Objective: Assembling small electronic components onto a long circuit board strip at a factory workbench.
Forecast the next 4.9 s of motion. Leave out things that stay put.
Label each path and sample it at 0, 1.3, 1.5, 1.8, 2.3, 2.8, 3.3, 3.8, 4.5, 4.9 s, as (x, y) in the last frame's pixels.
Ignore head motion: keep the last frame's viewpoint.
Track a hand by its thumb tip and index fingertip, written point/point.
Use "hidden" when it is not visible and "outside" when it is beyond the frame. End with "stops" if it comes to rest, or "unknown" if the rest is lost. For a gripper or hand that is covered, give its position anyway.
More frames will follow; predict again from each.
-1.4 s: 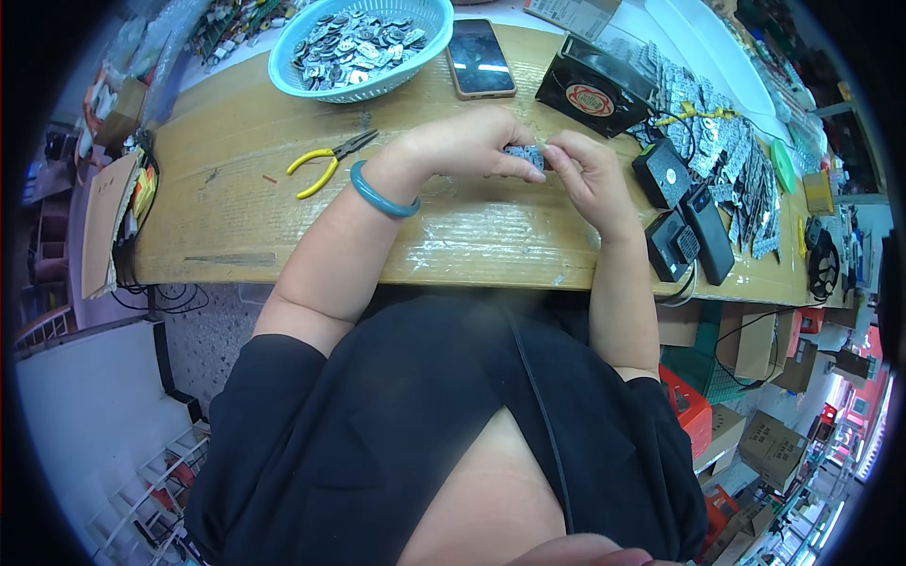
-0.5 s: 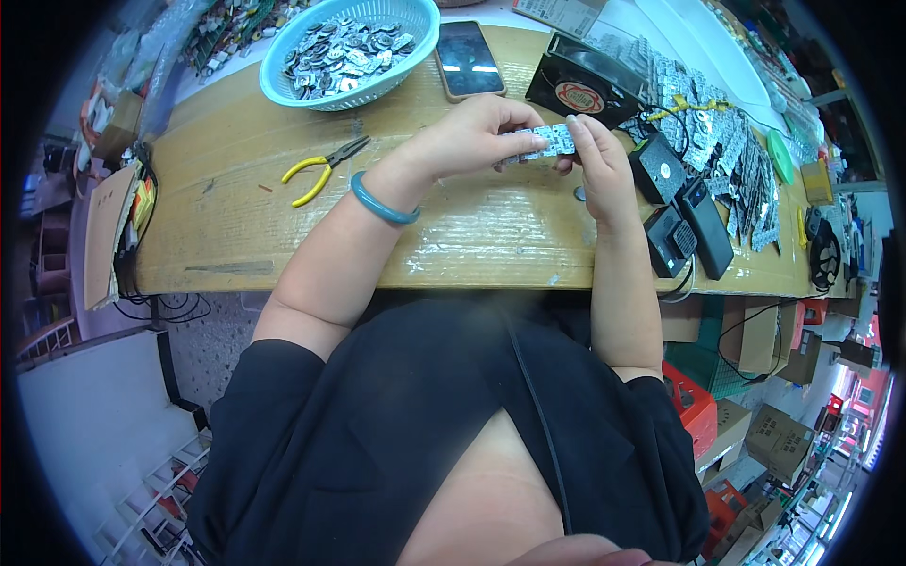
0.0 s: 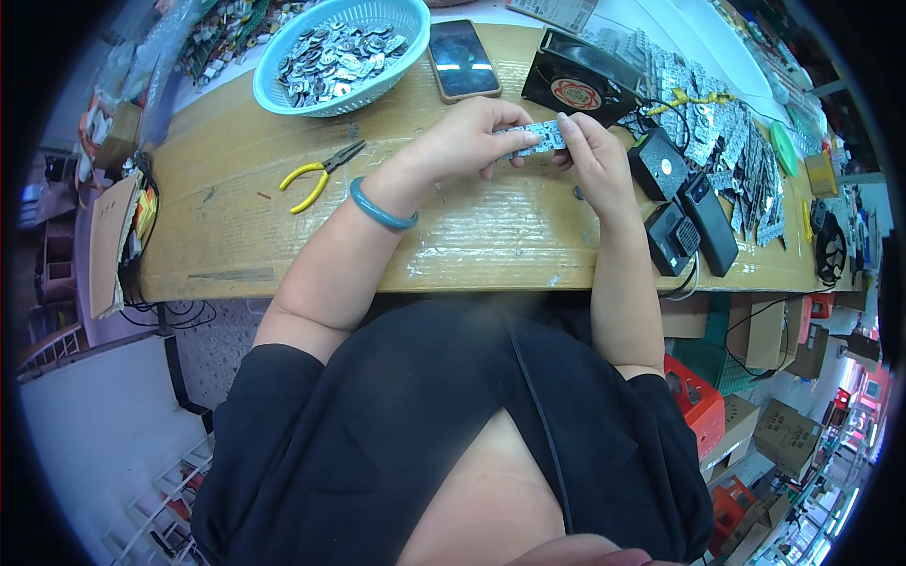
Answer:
circuit board strip: (532, 137) (536, 126) (538, 124) (534, 122) (527, 131) (400, 42) (522, 127) (524, 131) (526, 121) (531, 125)
coin cell battery: hidden hidden hidden hidden hidden (589, 118) (559, 129) hidden hidden hidden
left hand: (540, 140)/(539, 146) (547, 134)/(541, 126) (546, 131)/(541, 125) (545, 128)/(540, 118) (548, 143)/(549, 135) (420, 43)/(418, 34) (537, 130)/(531, 130) (536, 137)/(532, 131) (545, 130)/(544, 122) (543, 132)/(541, 120)
right hand: (563, 122)/(553, 136) (581, 113)/(568, 129) (578, 113)/(565, 130) (578, 114)/(565, 131) (566, 117)/(559, 139) (601, 111)/(583, 127) (568, 124)/(556, 135) (564, 123)/(551, 135) (579, 113)/(561, 129) (576, 114)/(559, 132)

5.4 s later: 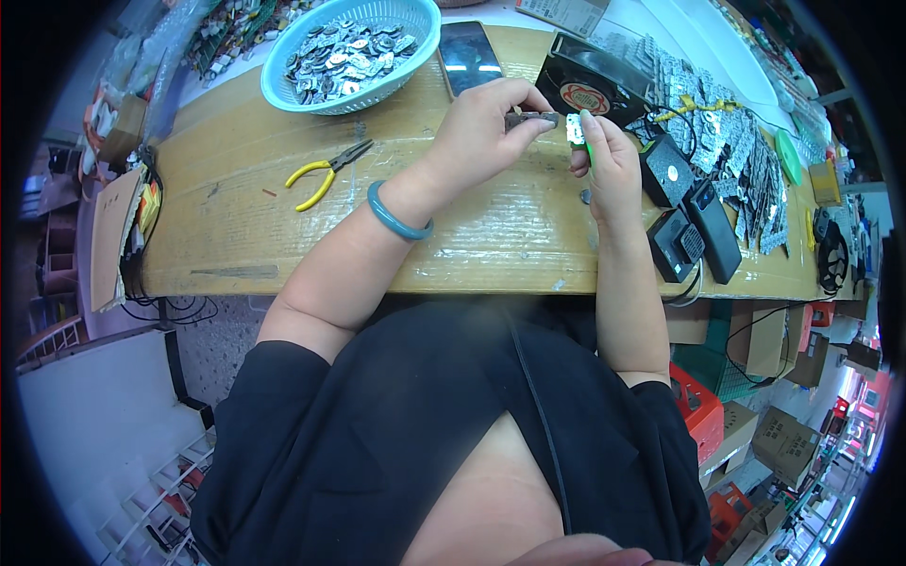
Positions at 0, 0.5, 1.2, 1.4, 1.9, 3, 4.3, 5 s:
circuit board strip: (532, 119) (532, 121) (539, 144) (394, 36) (530, 123) (545, 128) (547, 122) (554, 143)
coin cell battery: hidden hidden hidden (604, 120) (569, 130) hidden hidden hidden
left hand: (546, 127)/(545, 116) (543, 127)/(544, 117) (551, 151)/(552, 141) (434, 43)/(429, 35) (550, 134)/(545, 122) (553, 140)/(549, 133) (556, 132)/(549, 121) (558, 146)/(557, 136)
right hand: (586, 117)/(571, 137) (584, 118)/(570, 141) (579, 126)/(564, 140) (619, 115)/(595, 127) (578, 127)/(561, 139) (582, 125)/(564, 144) (592, 120)/(572, 138) (581, 124)/(562, 140)

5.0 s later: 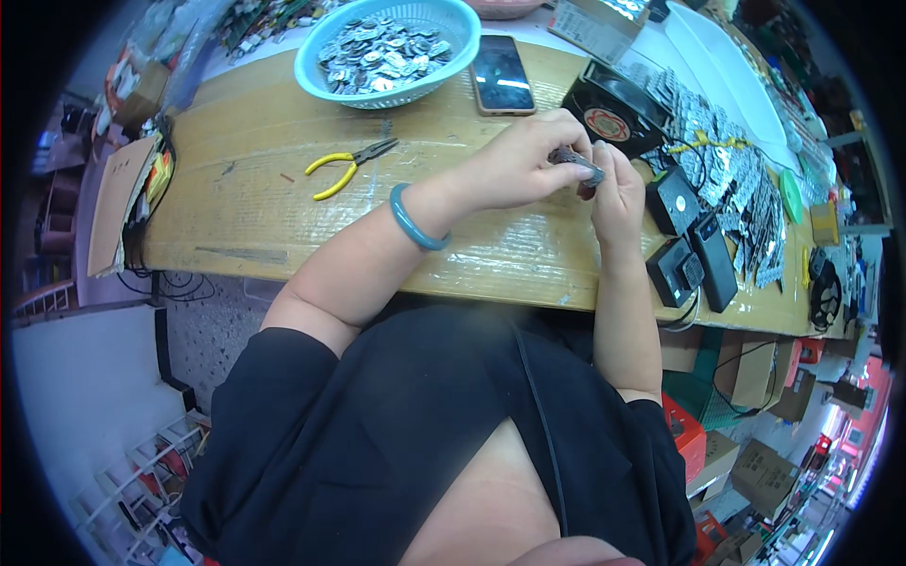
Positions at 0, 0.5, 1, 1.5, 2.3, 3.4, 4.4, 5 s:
circuit board strip: (575, 163) (523, 91) (560, 139) (562, 151) (577, 142) (578, 144) (418, 36) (573, 147)
coin cell battery: hidden (602, 152) (590, 154) hidden hidden hidden (621, 146) (595, 154)
left hand: (579, 167)/(579, 157) (528, 92)/(522, 90) (572, 148)/(568, 145) (578, 160)/(572, 155) (581, 147)/(589, 138) (573, 147)/(578, 138) (440, 38)/(440, 29) (574, 149)/(576, 140)
right hand: (601, 147)/(581, 161) (613, 149)/(593, 157) (599, 152)/(581, 163) (589, 155)/(575, 173) (616, 142)/(601, 167) (612, 145)/(594, 165) (635, 142)/(616, 165) (604, 151)/(587, 173)

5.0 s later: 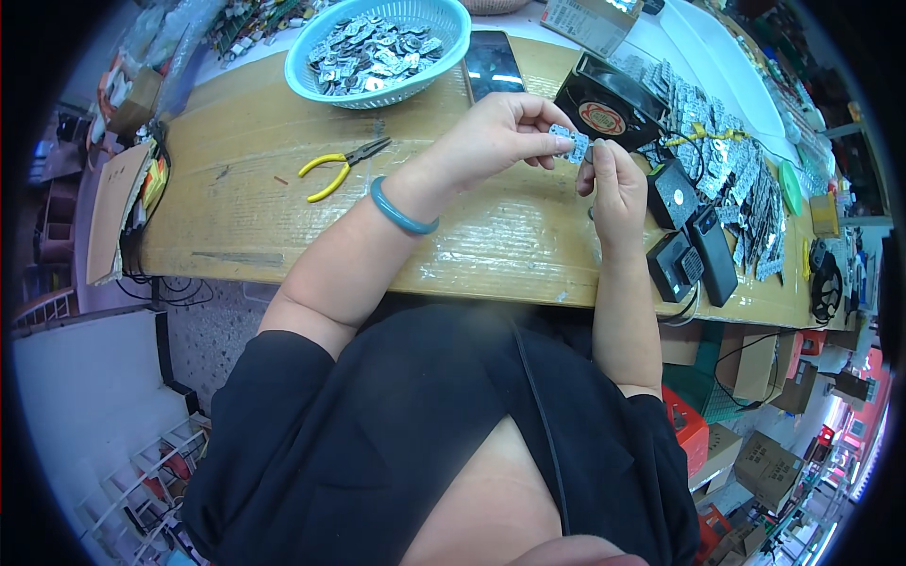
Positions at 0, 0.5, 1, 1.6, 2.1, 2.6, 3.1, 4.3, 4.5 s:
circuit board strip: (569, 143) (572, 150) (574, 144) (578, 140) (572, 129) (575, 142) hidden (578, 153) (586, 150)
coin cell battery: (592, 150) hidden hidden hidden hidden hidden (635, 144) hidden hidden
left hand: (570, 145)/(572, 136) (575, 150)/(575, 141) (575, 150)/(584, 141) (571, 144)/(579, 132) (568, 137)/(575, 127) (571, 146)/(575, 136) (492, 64)/(492, 51) (579, 149)/(581, 138) (578, 143)/(587, 135)
right hand: (600, 147)/(584, 169) (596, 148)/(575, 164) (608, 142)/(585, 168) (608, 137)/(585, 158) (605, 138)/(586, 163) (606, 139)/(584, 159) (647, 139)/(624, 160) (594, 144)/(569, 157) (607, 139)/(578, 157)

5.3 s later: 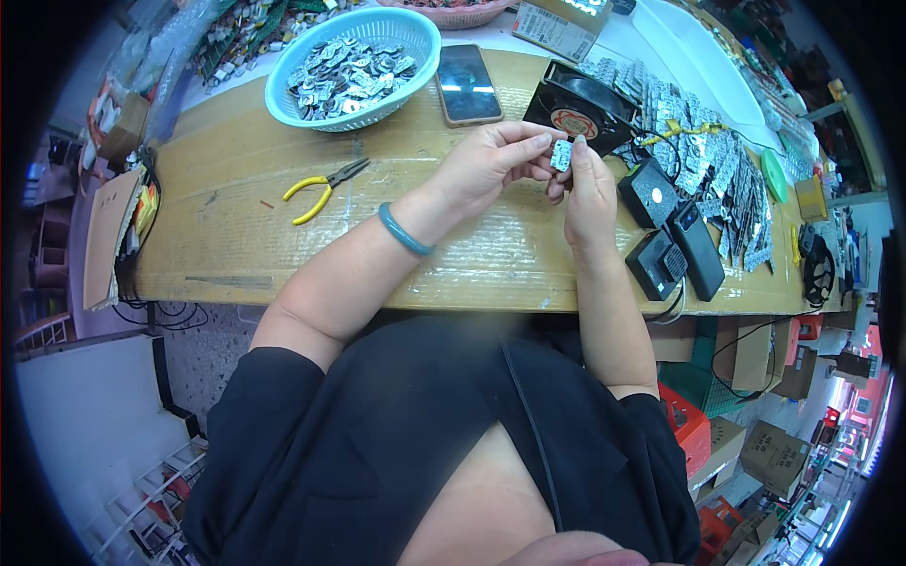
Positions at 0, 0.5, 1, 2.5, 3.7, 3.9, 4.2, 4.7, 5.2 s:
circuit board strip: (562, 156) (560, 155) (518, 95) hidden hidden hidden hidden hidden hidden
small white component: hidden hidden hidden hidden hidden hidden hidden (238, 109) (155, 155)
left hand: (545, 144)/(559, 140) (554, 151)/(566, 141) (502, 91)/(507, 80) (242, 47)/(242, 49) (292, 34)/(289, 26) (308, 26)/(305, 22) (303, 12)/(299, 15) (235, 105)/(244, 109) (203, 135)/(203, 139)
right hand: (580, 143)/(553, 162) (579, 144)/(549, 154) (609, 154)/(586, 173) (590, 266)/(591, 285) (577, 266)/(579, 278) (584, 276)/(584, 285) (585, 294)/(588, 293) (583, 264)/(586, 272) (578, 257)/(581, 269)

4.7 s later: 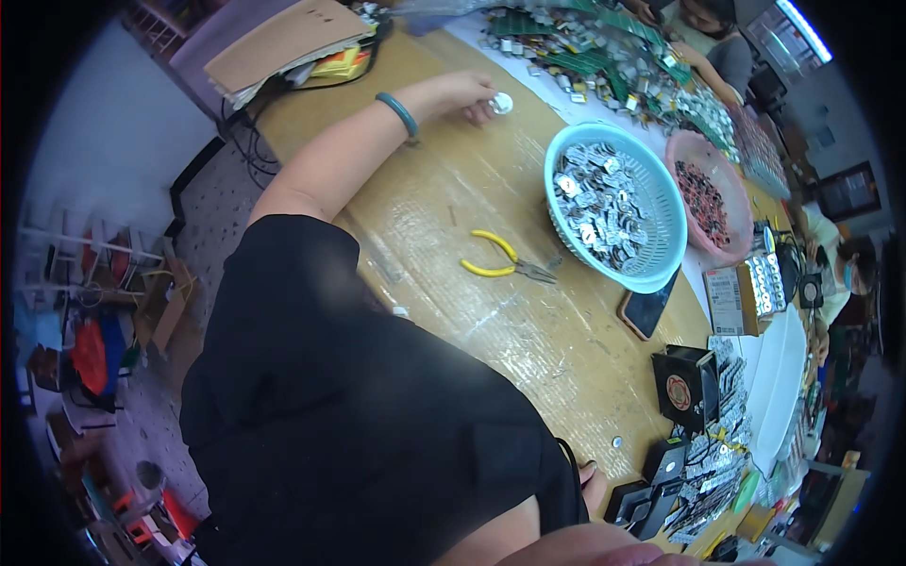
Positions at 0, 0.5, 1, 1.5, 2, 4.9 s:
small white component: (501, 103) (395, 37) hidden hidden hidden hidden
small green circuit board: hidden hidden (590, 472) (603, 505) stops
left hand: (495, 89)/(496, 100) (445, 75)/(438, 74) (700, 366)/(717, 355) unknown
right hand: (590, 465)/(586, 469) (594, 462)/(586, 468) (585, 463)/(585, 463) (665, 547)/(661, 539) (681, 535)/(675, 526) (718, 474)/(713, 475)

